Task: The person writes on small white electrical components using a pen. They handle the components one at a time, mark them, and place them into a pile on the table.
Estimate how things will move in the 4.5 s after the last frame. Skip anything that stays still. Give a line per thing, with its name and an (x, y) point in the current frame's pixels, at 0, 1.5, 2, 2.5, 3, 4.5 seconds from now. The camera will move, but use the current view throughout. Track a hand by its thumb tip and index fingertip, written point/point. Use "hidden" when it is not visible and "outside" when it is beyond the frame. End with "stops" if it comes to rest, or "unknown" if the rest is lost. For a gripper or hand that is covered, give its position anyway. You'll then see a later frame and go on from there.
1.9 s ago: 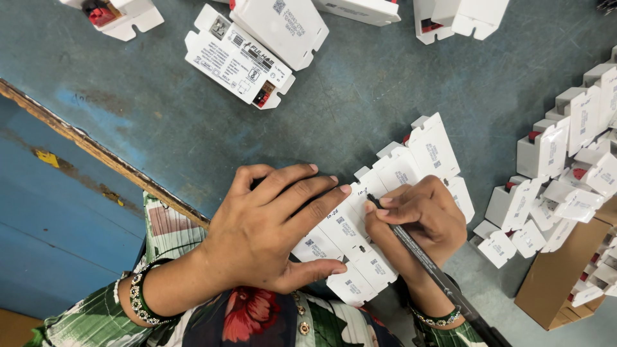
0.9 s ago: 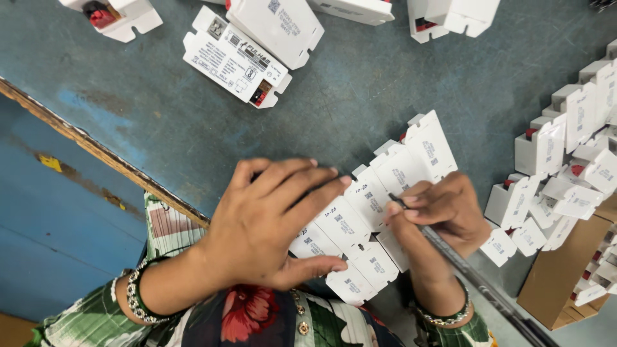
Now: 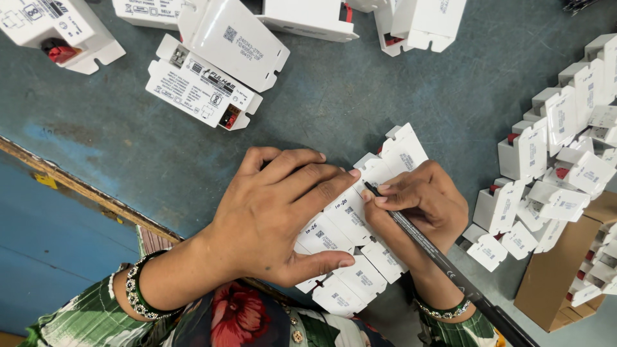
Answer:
black marker pen: (448, 269) (447, 270) (450, 268) (455, 268) (465, 271) (483, 259)
left hand: (353, 261)/(351, 173) (351, 267)/(348, 179) (351, 268)/(348, 178) (351, 269)/(348, 180) (352, 270)/(349, 181) (370, 255)/(368, 164)
right hand: (368, 199)/(385, 203) (371, 200)/(388, 207) (375, 195)/(391, 204) (377, 194)/(394, 204) (383, 197)/(398, 206) (393, 185)/(407, 191)

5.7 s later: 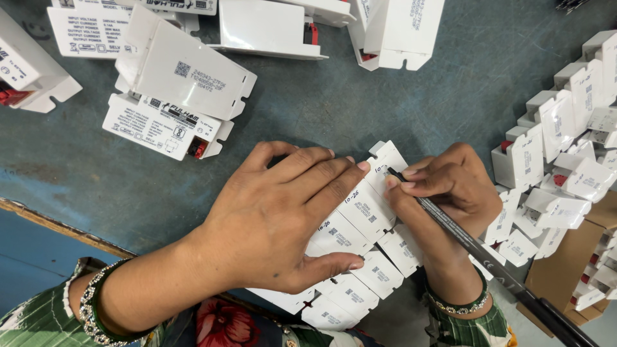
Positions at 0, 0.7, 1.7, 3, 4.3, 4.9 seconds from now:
black marker pen: (489, 260) (491, 260) outside outside outside outside
right hand: (392, 182)/(408, 193) (394, 180)/(408, 192) (395, 255)/(416, 269) (328, 296)/(344, 308) (332, 295)/(347, 305) (332, 292)/(348, 304)

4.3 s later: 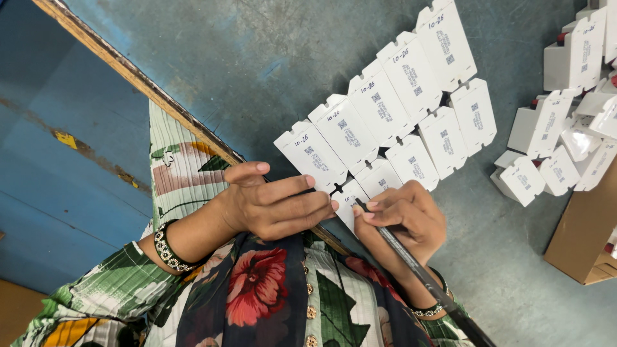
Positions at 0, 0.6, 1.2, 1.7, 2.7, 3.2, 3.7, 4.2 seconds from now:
black marker pen: (423, 278) (422, 278) (425, 277) (448, 264) (436, 260) stops
left hand: (319, 207)/(330, 208) (321, 207)/(330, 208) (321, 207)/(331, 208) (358, 244)/(357, 176) (351, 240)/(355, 178) stops
right hand: (356, 212)/(372, 220) (356, 210)/(373, 219) (358, 209)/(376, 219) (379, 196)/(395, 206) (372, 197)/(391, 206) stops

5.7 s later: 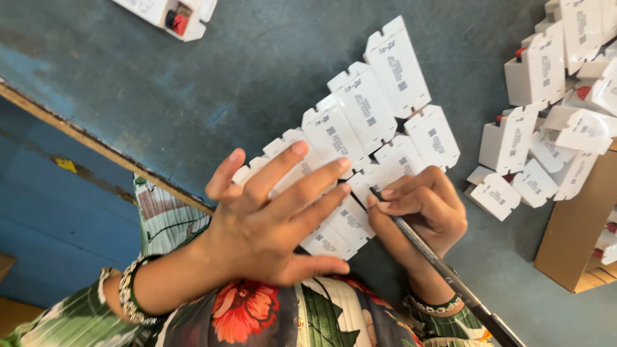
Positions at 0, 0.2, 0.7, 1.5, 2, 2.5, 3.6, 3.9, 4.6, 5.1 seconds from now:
black marker pen: (444, 271) (441, 272) (431, 269) (433, 270) (438, 268) (436, 267) (440, 266) (468, 261) (462, 253) (460, 251)
left hand: (351, 266)/(340, 186) (360, 266)/(348, 184) (361, 258)/(349, 180) (360, 254)/(350, 179) (359, 253)/(349, 179) (360, 256)/(350, 179) (361, 256)/(351, 180) (370, 260)/(359, 177) (379, 229)/(373, 157) (379, 228)/(373, 157)
right hand: (374, 199)/(392, 211) (370, 200)/(389, 212) (361, 204)/(381, 213) (364, 203)/(383, 213) (368, 202)/(387, 213) (369, 199)/(388, 212) (371, 199)/(391, 211) (392, 193)/(413, 207) (386, 179)/(409, 191) (385, 179)/(408, 190)

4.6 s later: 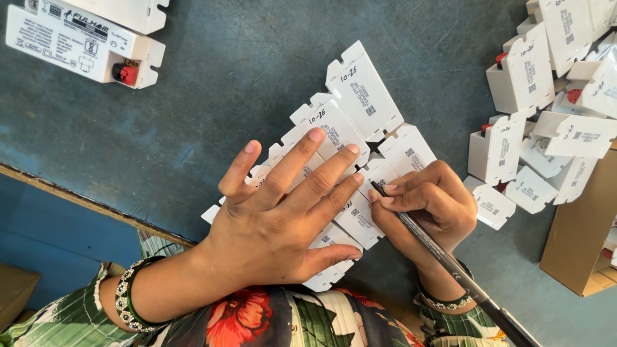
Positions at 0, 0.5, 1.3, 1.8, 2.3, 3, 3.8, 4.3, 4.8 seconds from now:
black marker pen: (452, 269) (450, 267) (453, 266) (453, 266) (454, 263) (456, 262) (506, 249) (480, 249) (484, 248)
left hand: (364, 251)/(354, 177) (363, 249)/(354, 177) (364, 249)/(354, 177) (363, 249)/(354, 179) (362, 249)/(352, 179) (362, 250)/(351, 181) (388, 226)/(382, 143) (390, 223)/(376, 144) (390, 228)/(374, 146)
right hand: (372, 193)/(396, 205) (372, 193)/(395, 205) (374, 193)/(397, 204) (377, 191)/(400, 204) (378, 189)/(399, 202) (380, 188)/(401, 199) (408, 161)/(429, 175) (394, 166)/(416, 177) (397, 164)/(417, 178)

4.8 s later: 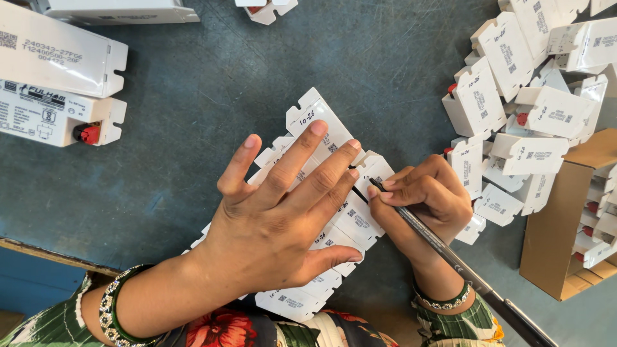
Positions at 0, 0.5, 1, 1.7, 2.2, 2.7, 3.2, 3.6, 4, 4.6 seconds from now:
black marker pen: (460, 266) (462, 266) (458, 265) (463, 265) (465, 265) (476, 256) (431, 286) (377, 205) (470, 222) outside
row of white electrical components: (337, 239) (337, 239) (337, 239) (337, 239) (337, 239) (337, 239) (337, 239) (331, 221) (416, 233) (549, 176)
left hand: (366, 254)/(345, 174) (366, 255)/(348, 176) (366, 255)/(348, 175) (366, 256)/(347, 177) (366, 256)/(347, 177) (341, 267)/(364, 185) (250, 298)/(273, 266) (280, 265)/(288, 252) (334, 256)/(356, 248) (511, 196)/(546, 203)
right hand: (373, 187)/(392, 199) (376, 187)/(397, 200) (376, 187)/(395, 199) (379, 184)/(397, 199) (379, 182)/(397, 196) (418, 186)/(435, 197) (429, 238)/(426, 214) (368, 162)/(383, 143) (512, 164)/(535, 144) outside

